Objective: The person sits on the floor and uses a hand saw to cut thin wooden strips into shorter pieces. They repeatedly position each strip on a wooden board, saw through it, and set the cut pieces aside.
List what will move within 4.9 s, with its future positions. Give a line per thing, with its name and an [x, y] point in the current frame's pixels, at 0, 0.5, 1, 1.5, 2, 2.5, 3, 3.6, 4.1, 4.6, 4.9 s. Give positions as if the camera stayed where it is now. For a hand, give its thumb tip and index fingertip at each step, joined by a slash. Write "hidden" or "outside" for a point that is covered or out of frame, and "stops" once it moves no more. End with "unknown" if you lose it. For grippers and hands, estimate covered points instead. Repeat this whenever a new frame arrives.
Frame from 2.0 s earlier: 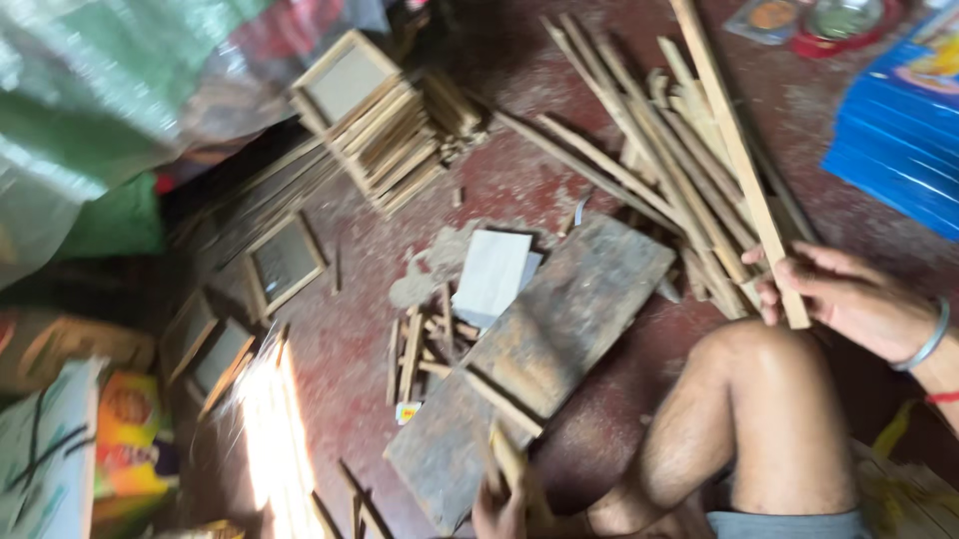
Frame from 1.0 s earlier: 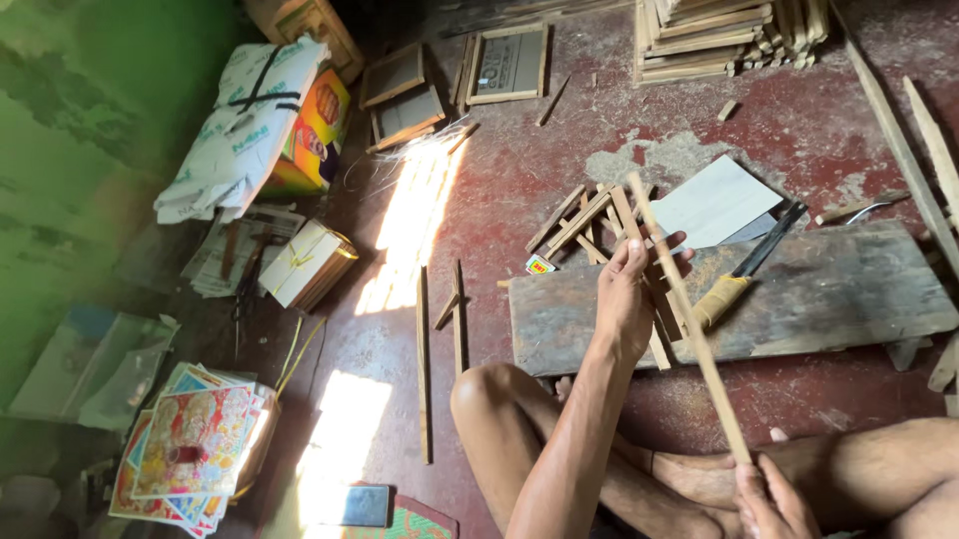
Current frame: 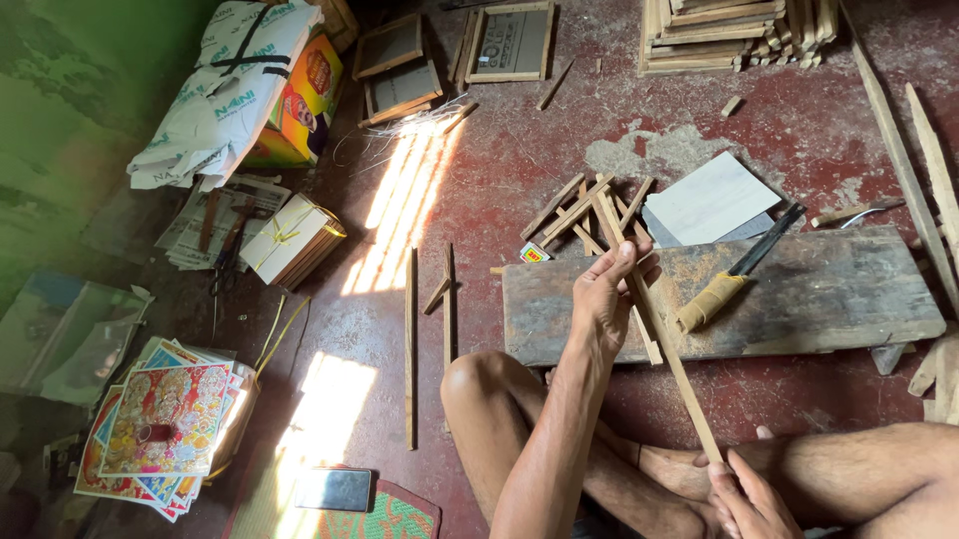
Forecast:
long wooden strip: [659, 329] [704, 377] [714, 361] [798, 293] [779, 319] [777, 326] [766, 330] [759, 342] [761, 337] [789, 341] [781, 334]
short brown wooden strip: [619, 255] [644, 285] [643, 288] [670, 276] [678, 294] [696, 295] [696, 301] [697, 310] [664, 306] [673, 307] [665, 308]
left hand: [628, 248]/[636, 242] [641, 265]/[651, 256] [629, 277]/[645, 260] [666, 311]/[692, 262] [718, 315]/[721, 289] [636, 277]/[581, 250] [625, 282]/[594, 258] [619, 286]/[598, 262] [592, 288]/[577, 275] [626, 304]/[599, 271] [655, 325]/[685, 294]
right hand: [709, 469]/[702, 468] [700, 360]/[690, 356] [704, 354]/[685, 347] [764, 300]/[754, 272] [766, 331]/[769, 297] [779, 343]/[786, 315] [776, 344]/[791, 315] [776, 356]/[793, 329] [745, 343]/[748, 312] [732, 336]/[736, 313] [731, 335]/[730, 309]

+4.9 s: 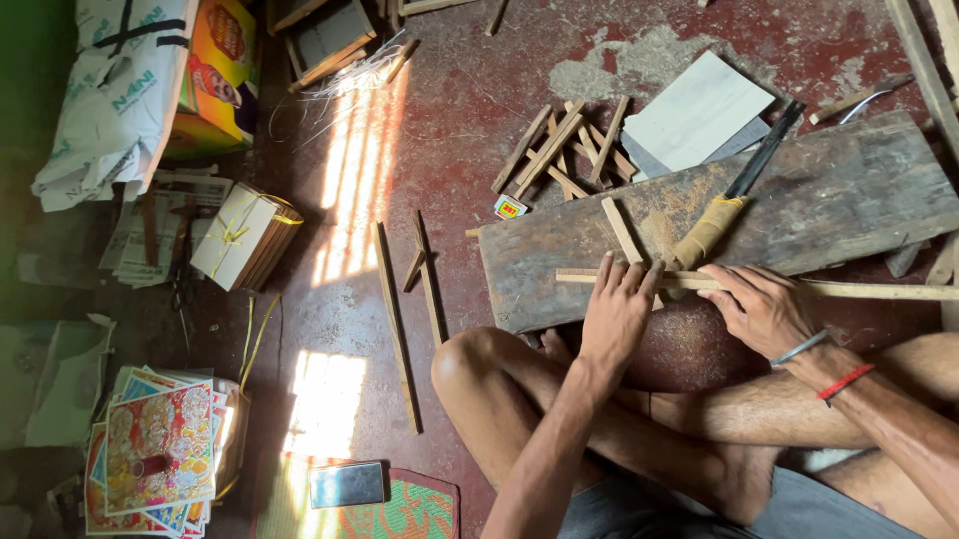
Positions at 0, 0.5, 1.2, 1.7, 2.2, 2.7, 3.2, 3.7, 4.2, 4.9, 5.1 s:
long wooden strip: [757, 284] [734, 274] [711, 255] [717, 238] [710, 240] [711, 241] [712, 240] [709, 235] [709, 239] [704, 247] [706, 231]
hand saw with yellow wrapped handle: [733, 196] [736, 188] [743, 231] [690, 280] [684, 272] [681, 274] [682, 280] [681, 284] [678, 284] [680, 297] [666, 235]
short brown wooden strip: [637, 274] [621, 282] [610, 273] [613, 258] [609, 260] [609, 262] [607, 262] [604, 258] [605, 262] [604, 266] [602, 255]
left hand: [629, 292]/[655, 256] [618, 307]/[630, 273] [607, 289]/[617, 258] [616, 268]/[621, 247] [610, 266]/[618, 244] [611, 270]/[619, 244] [613, 265]/[619, 246] [609, 268]/[617, 247] [605, 267]/[615, 242] [608, 269]/[616, 247] [608, 274]/[618, 251]
right hand: [707, 292]/[703, 265] [699, 218]/[749, 187] [729, 243]/[751, 217] [692, 299]/[694, 274] [686, 288]/[684, 264] [681, 288]/[681, 271] [695, 288]/[692, 297] [693, 299]/[692, 307] [685, 278]/[686, 288] [686, 281]/[685, 290] [681, 268]/[679, 282]

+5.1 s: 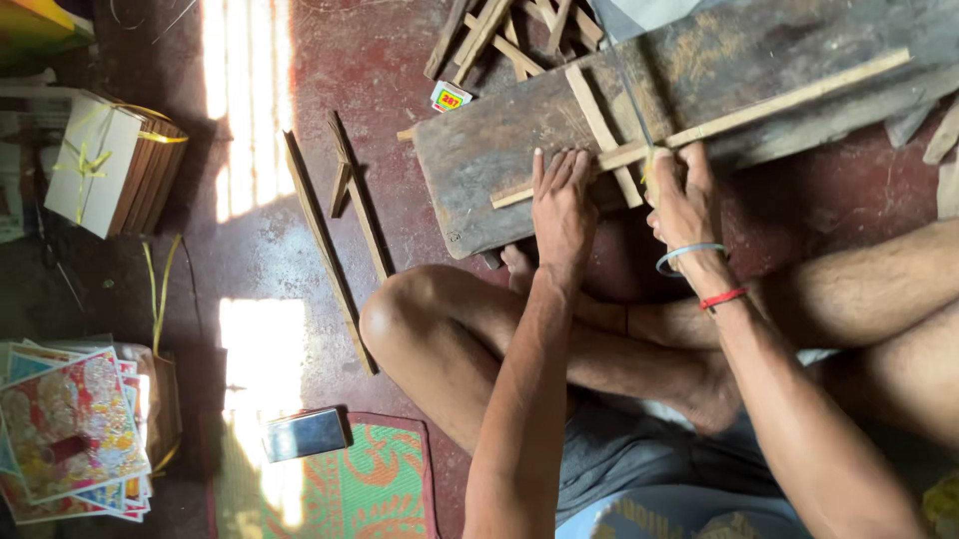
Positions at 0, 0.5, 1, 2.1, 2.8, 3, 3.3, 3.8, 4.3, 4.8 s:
long wooden strip: [701, 130] [698, 139] [687, 115] [683, 117] [692, 125] [680, 110] [682, 112] [671, 104] [682, 118] [699, 139]
hand saw with yellow wrapped handle: [652, 147] [666, 227] [655, 154] [672, 222] [666, 203] [658, 181] [659, 184] [626, 127] [644, 147] [674, 212]
short brown wooden strip: [571, 172] [573, 179] [565, 174] [563, 169] [570, 174] [561, 166] [563, 168] [550, 161] [561, 170] [577, 179]
left hand: [579, 195]/[590, 166] [578, 185]/[589, 163] [570, 190]/[582, 165] [560, 181]/[573, 144] [567, 180]/[578, 149] [562, 182]/[575, 146] [566, 175]/[578, 153] [568, 186]/[577, 150] [567, 188]/[573, 166] [573, 187]/[585, 156]
right hand: [669, 186]/[665, 201] [670, 196]/[666, 210] [673, 188]/[673, 198] [664, 182]/[662, 183] [664, 183]/[663, 190] [663, 175]/[660, 189] [664, 171]/[661, 181] [654, 155]/[652, 171] [652, 163]/[650, 183] [665, 180]/[659, 187]

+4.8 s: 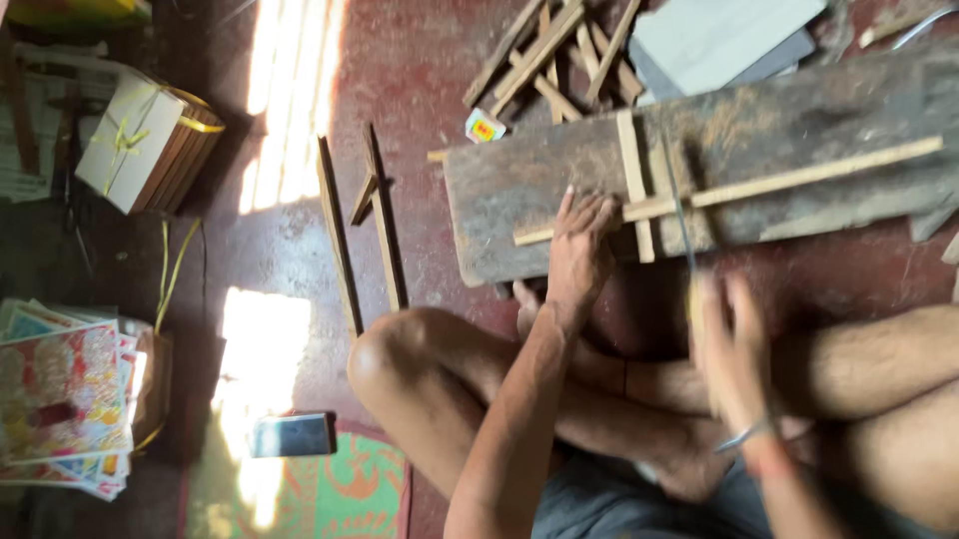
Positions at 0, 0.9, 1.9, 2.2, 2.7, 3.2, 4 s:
long wooden strip: [728, 193] [700, 161] [721, 190] [716, 187] [711, 180] [723, 176] [703, 165]
hand saw with yellow wrapped handle: [694, 273] [651, 185] [697, 286] [686, 288] [676, 240] [676, 233] [655, 190]
short brown wooden strip: [596, 219] [568, 205] [588, 223] [581, 224] [580, 218] [586, 214] [571, 202]
left hand: [592, 226]/[607, 197] [577, 226]/[593, 196] [590, 233]/[605, 201] [615, 223]/[593, 208] [609, 202]/[595, 211] stops
right hand: [689, 240]/[682, 243] [673, 226]/[668, 222] [704, 312]/[703, 299] [695, 315]/[694, 300] [684, 264]/[678, 263] [676, 262]/[674, 270] [664, 261]/[670, 260]

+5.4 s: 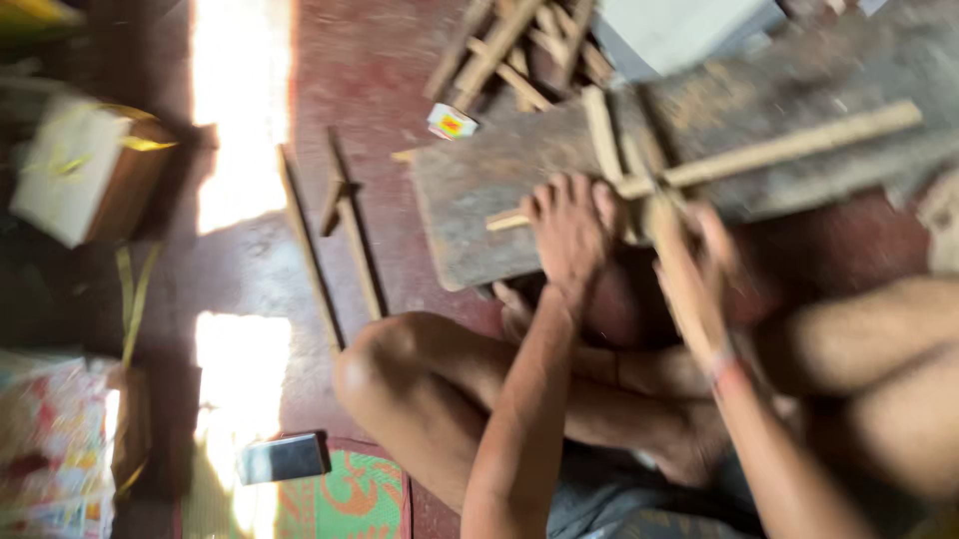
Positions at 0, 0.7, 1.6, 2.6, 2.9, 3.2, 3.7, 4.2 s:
long wooden strip: [704, 169] [701, 171] [691, 176] [706, 192] [710, 185] [721, 183] [706, 162] [710, 177]
hand saw with yellow wrapped handle: [658, 190] [653, 189] [649, 198] [669, 284] [670, 282] [677, 276] [657, 171] [670, 255]
left hand: [603, 199]/[586, 199] [608, 199]/[590, 193] [605, 200]/[588, 200] [606, 190]/[586, 183] [610, 186]/[589, 182] stops
right hand: [663, 230]/[662, 242] [666, 243]/[665, 252] [665, 232]/[666, 242] [668, 252]/[665, 263] [666, 254]/[666, 269] [677, 212]/[674, 227] [673, 230]/[679, 242] [669, 241]/[674, 262]

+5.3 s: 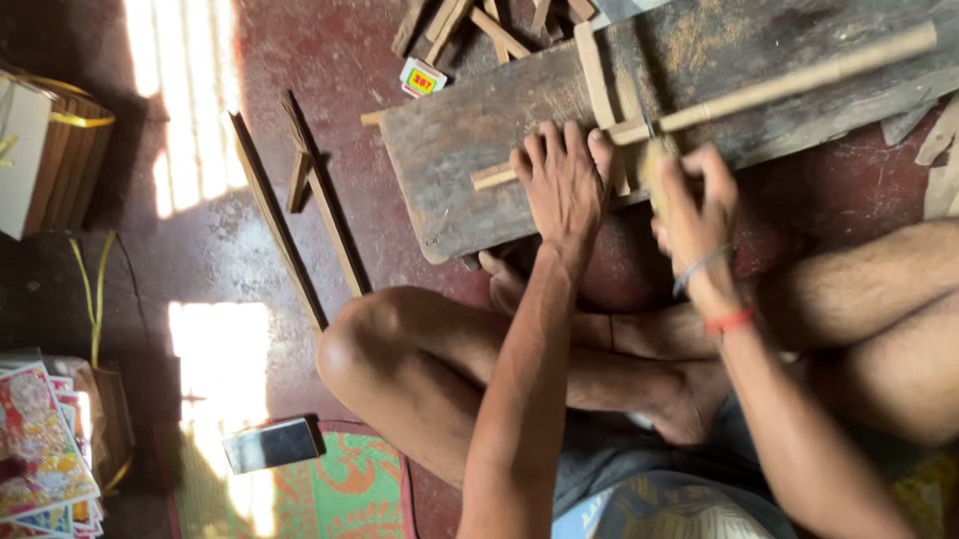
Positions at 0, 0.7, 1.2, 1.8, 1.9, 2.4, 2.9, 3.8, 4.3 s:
long wooden strip: [703, 112] [699, 143] [700, 116] [681, 93] [696, 116] [705, 121] [702, 144] [724, 145] [716, 102]
hand saw with yellow wrapped handle: [655, 139] [660, 213] [648, 137] [636, 205] [673, 211] [663, 147] [663, 225] [680, 222] [678, 196]
short brown wooden strip: [560, 153] [562, 173] [558, 159] [559, 154] [560, 159] [567, 156] [563, 176] [579, 172] [566, 148]
left hand: [599, 152]/[579, 153] [599, 149]/[578, 149] [601, 147]/[579, 147] [595, 141]/[578, 147] [594, 141]/[577, 142] [596, 145]/[578, 145] [595, 146]/[574, 145] [623, 153]/[587, 157] [613, 136]/[573, 129]
right hand: [668, 198]/[669, 218] [662, 223]/[668, 242] [664, 176]/[671, 201] [660, 232]/[667, 250] [676, 241]/[681, 258] [675, 234]/[676, 247] [661, 193]/[661, 202] [680, 210]/[681, 234] [683, 227]/[686, 248]

